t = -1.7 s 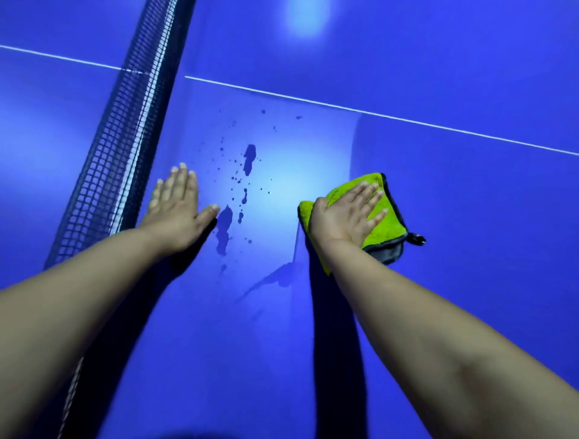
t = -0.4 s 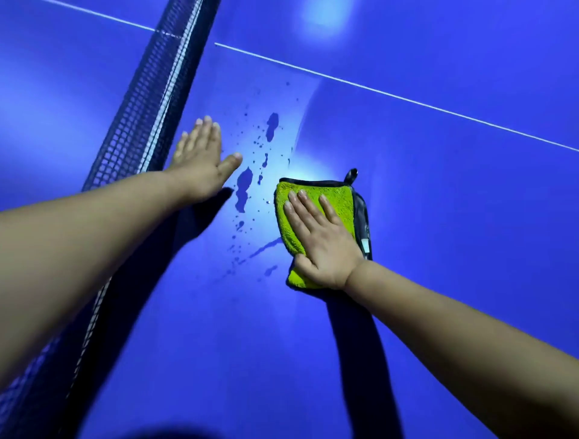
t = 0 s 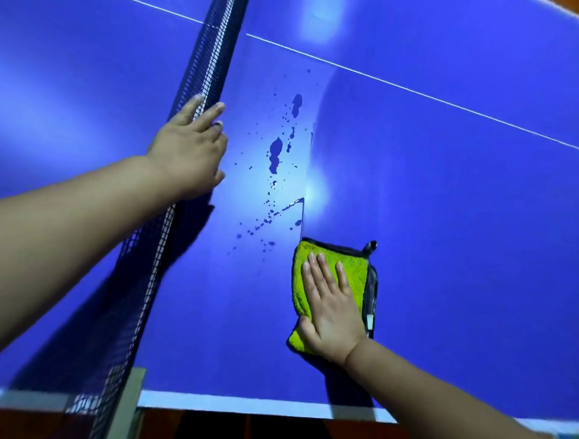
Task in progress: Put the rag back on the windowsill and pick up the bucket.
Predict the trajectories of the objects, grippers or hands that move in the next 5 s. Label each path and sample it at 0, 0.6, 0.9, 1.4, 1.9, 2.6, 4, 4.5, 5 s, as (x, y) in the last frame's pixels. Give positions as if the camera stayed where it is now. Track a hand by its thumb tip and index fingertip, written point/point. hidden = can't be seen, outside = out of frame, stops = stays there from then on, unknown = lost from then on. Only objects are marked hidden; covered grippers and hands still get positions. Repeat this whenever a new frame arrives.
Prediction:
lime green rag with black trim: (333, 297) (312, 248) (322, 160) (327, 74) (292, 119) (260, 342) (274, 57) (241, 190) (214, 331)
left hand: (226, 170)/(225, 128) (197, 184)/(202, 146) (213, 160)/(218, 115) (215, 158)/(228, 98) (214, 158)/(227, 100) (130, 228)/(137, 204) (176, 184)/(193, 119) (171, 186)/(182, 131) (118, 224)/(134, 190)
right hand: (303, 317)/(307, 264) (281, 232)/(321, 211) (297, 139)/(335, 129) (305, 64)/(325, 44) (274, 136)/(265, 102) (217, 369)/(245, 309) (248, 64)/(252, 34) (218, 213)/(207, 170) (166, 361)/(197, 302)

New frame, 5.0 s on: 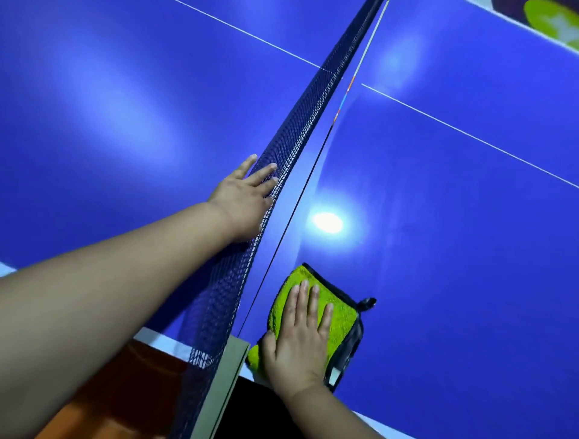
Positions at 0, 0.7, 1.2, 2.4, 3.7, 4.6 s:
lime green rag with black trim: (310, 328) (360, 159) (371, 100) (294, 350) outside (347, 317)
left hand: (262, 219)/(274, 195) (288, 196)/(301, 155) (286, 196)/(304, 153) (224, 307)/(238, 266) outside/(499, 400) (265, 323)/(262, 275)
right hand: (270, 342)/(296, 299) (339, 144)/(368, 134) (350, 93)/(363, 74) (268, 383)/(257, 323) outside (310, 317)/(328, 276)

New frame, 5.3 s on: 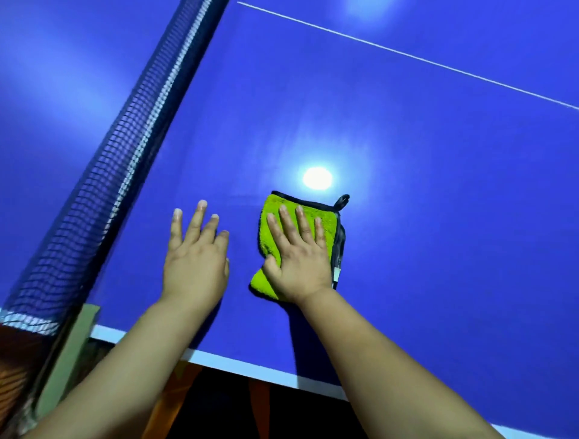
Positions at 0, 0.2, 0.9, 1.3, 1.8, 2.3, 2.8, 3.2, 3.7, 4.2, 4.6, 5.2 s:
lime green rag with black trim: (299, 246) (380, 256) (392, 242) (228, 193) (210, 159) (418, 196) (428, 199) (271, 128) (204, 97) (393, 131) (444, 154) (249, 64)
left hand: (216, 266)/(213, 241) (286, 266)/(285, 244) (249, 221)/(250, 200) (112, 187)/(112, 166) (143, 178)/(142, 159) (307, 195)/(310, 181) (260, 148)/(257, 134) (146, 140)/(144, 119) (147, 122)/(143, 106) (296, 139)/(297, 125) (306, 130)/(307, 118) (184, 101)/(178, 81)
right hand: (270, 257)/(272, 217) (351, 262)/(356, 224) (362, 234)/(384, 208) (190, 200)/(210, 171) (185, 164)/(182, 135) (398, 196)/(405, 166) (410, 184)/(436, 166) (247, 124)/(265, 92) (181, 96)/(177, 68) (376, 127)/(382, 100) (424, 145)/(447, 127) (225, 62)/(236, 30)

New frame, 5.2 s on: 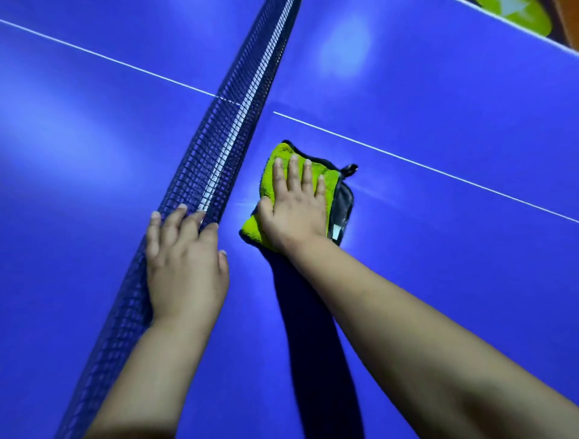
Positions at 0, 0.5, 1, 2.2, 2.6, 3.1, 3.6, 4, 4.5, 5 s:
lime green rag with black trim: (297, 199) (315, 167) (524, 231) (508, 309) (564, 376) outside outside outside outside outside
left hand: (214, 259)/(206, 231) (272, 236)/(269, 217) (503, 281)/(502, 268) (462, 360)/(459, 342) (501, 374)/(500, 353) outside outside outside outside outside
right hand: (267, 197)/(281, 157) (293, 162)/(293, 129) (514, 225)/(516, 197) (486, 312)/(486, 269) (560, 395)/(527, 345) outside outside outside outside outside

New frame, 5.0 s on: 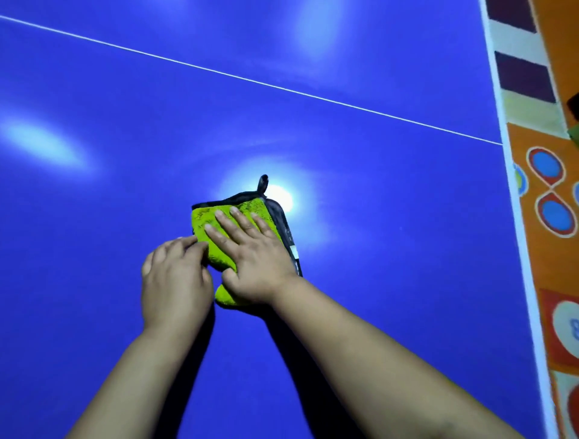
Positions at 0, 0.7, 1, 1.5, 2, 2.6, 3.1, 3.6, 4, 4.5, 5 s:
lime green rag with black trim: (244, 247) (504, 243) (482, 287) (287, 272) (206, 357) (469, 315) (524, 382) (362, 364) (221, 351) outside outside
left hand: (197, 273)/(200, 251) (400, 283)/(405, 265) (356, 308)/(359, 293) (154, 363)/(167, 339) (145, 419)/(151, 393) (389, 385)/(388, 367) (437, 435)/(405, 400) outside/(225, 424) outside outside outside
right hand: (227, 268)/(208, 225) (484, 246)/(487, 210) (453, 282)/(479, 251) (252, 276)/(271, 232) (185, 389)/(164, 336) (453, 325)/(442, 276) (492, 375)/(515, 336) (330, 356)/(363, 316) (178, 364)/(198, 308) outside/(300, 403) outside/(517, 397)

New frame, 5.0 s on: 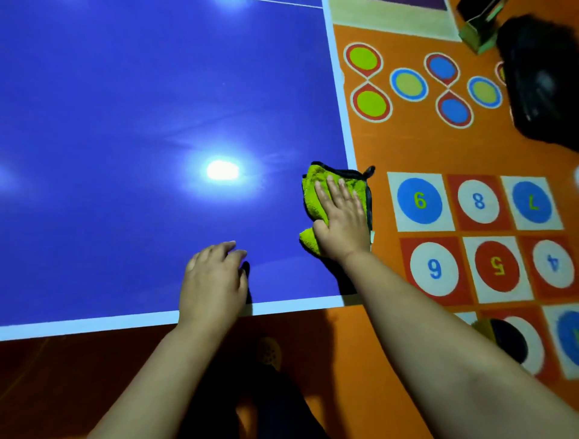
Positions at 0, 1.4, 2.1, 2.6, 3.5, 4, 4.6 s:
lime green rag with black trim: (337, 211) (25, 311) (356, 299) (166, 326) hidden hidden hidden
left hand: (237, 275)/(237, 260) outside (246, 373)/(245, 352) outside unknown
right hand: (320, 220)/(317, 181) (1, 365)/outside (365, 321)/(329, 286) (191, 352)/(165, 299) unknown

